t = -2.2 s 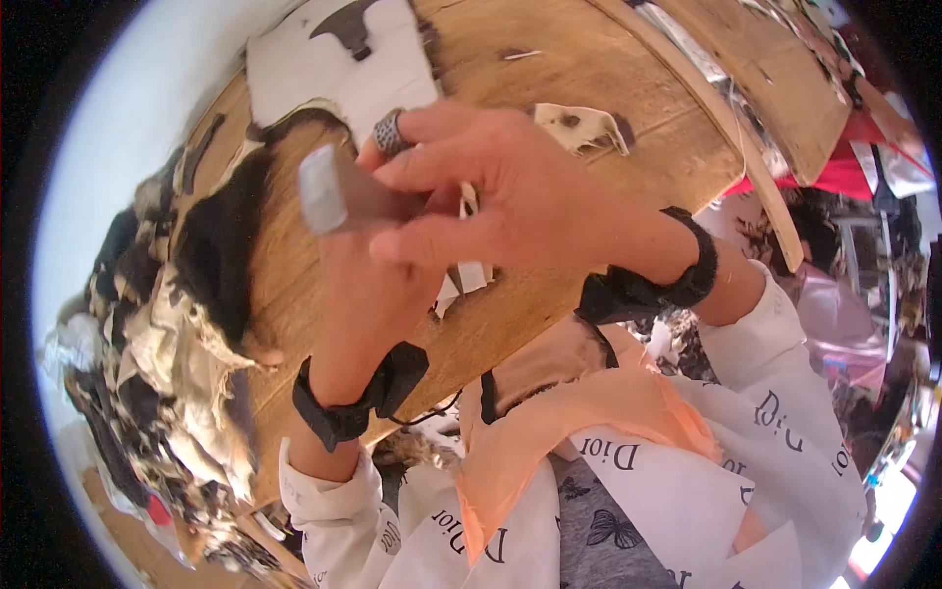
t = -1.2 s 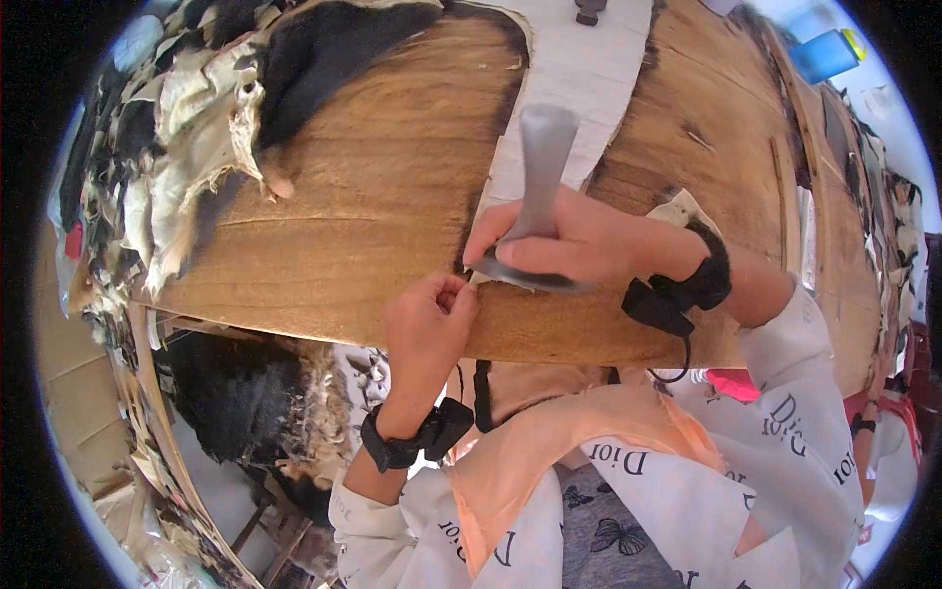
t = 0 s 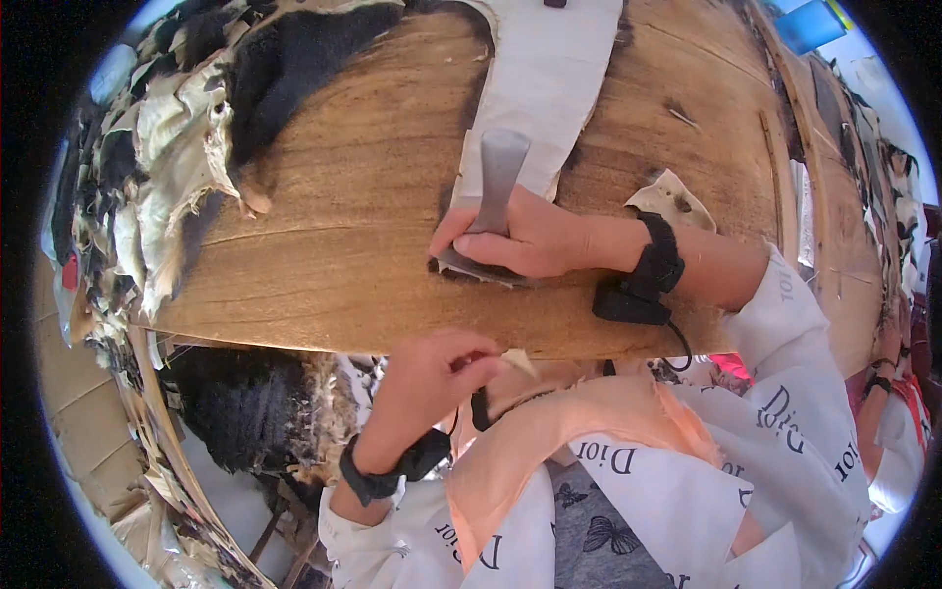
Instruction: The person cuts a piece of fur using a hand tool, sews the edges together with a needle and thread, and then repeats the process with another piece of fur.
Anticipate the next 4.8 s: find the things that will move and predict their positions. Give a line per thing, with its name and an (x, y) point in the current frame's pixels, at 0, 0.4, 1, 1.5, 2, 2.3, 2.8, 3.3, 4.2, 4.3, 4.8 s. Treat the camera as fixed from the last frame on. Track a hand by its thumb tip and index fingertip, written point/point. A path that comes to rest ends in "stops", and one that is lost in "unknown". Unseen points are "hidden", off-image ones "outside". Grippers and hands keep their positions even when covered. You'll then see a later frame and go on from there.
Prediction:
silver fur-cutting knife: (492, 221) (484, 222) (485, 223) (484, 223) (463, 218) (585, 141) (857, 294) (839, 293) (724, 157) (718, 144) (726, 159)
large dark fur pelt with cream underside: (221, 125) (221, 125) (221, 125) (221, 125) (221, 125) (221, 125) (221, 125) (221, 125) (210, 122) (219, 109) (209, 97)
small spotted fur scrap: (671, 199) (671, 199) (671, 199) (671, 199) (671, 199) (671, 199) (681, 250) hidden hidden hidden hidden
left hand: (490, 362)/(486, 351) (440, 273)/(437, 278) (438, 276)/(435, 277) (438, 281)/(434, 283) (447, 287)/(443, 288) (439, 297)/(459, 286) (684, 329)/(699, 296) (654, 150)/(667, 122) (258, 134)/(212, 105) (267, 138)/(227, 97) (246, 100)/(228, 68)
right hand: (462, 252)/(448, 254) (461, 253)/(450, 255) (461, 250)/(447, 252) (464, 254)/(453, 254) (450, 257)/(443, 255) (533, 154)/(513, 153) (819, 286)/(818, 284) (801, 290)/(809, 282) (719, 179)/(729, 167) (718, 170)/(731, 158) (633, 35)/(649, 48)

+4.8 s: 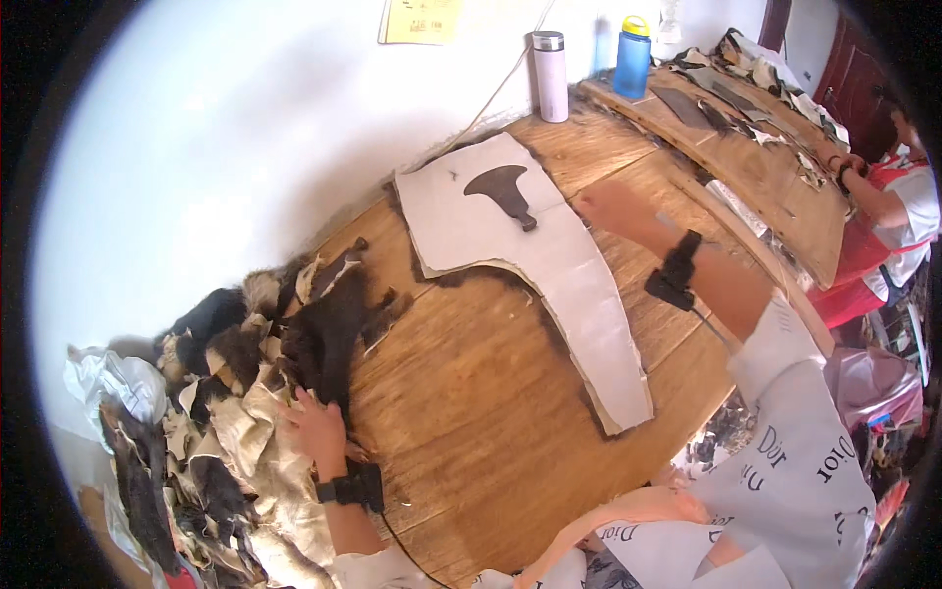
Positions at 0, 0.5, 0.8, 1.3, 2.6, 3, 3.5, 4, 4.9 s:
dark crescent-blade knife: (503, 191) (512, 182) (586, 155) (597, 162) stops
white pattern template with cut fur: (533, 253) (533, 253) (531, 244) (539, 243) (500, 204) (429, 183) stops
large dark fur pelt with cream underside: (306, 412) (338, 346) (338, 346) (338, 346) (338, 346) (323, 377) (312, 405) (405, 395) (492, 403)
left hand: (342, 405)/(305, 382) (442, 287)/(450, 252) (442, 280)/(455, 250) (451, 268)/(459, 248) (364, 250)/(364, 253) (304, 354)/(278, 360) (330, 402)/(325, 397) (460, 447)/(478, 426) (520, 451)/(515, 437)
right hand: (585, 206)/(596, 204) (521, 225)/(532, 225) (588, 199)/(592, 200) (607, 294)/(629, 314) (625, 118)/(622, 109) (611, 150)/(605, 133) (702, 252)/(703, 235) (698, 222)/(705, 219) (620, 359)/(624, 370)

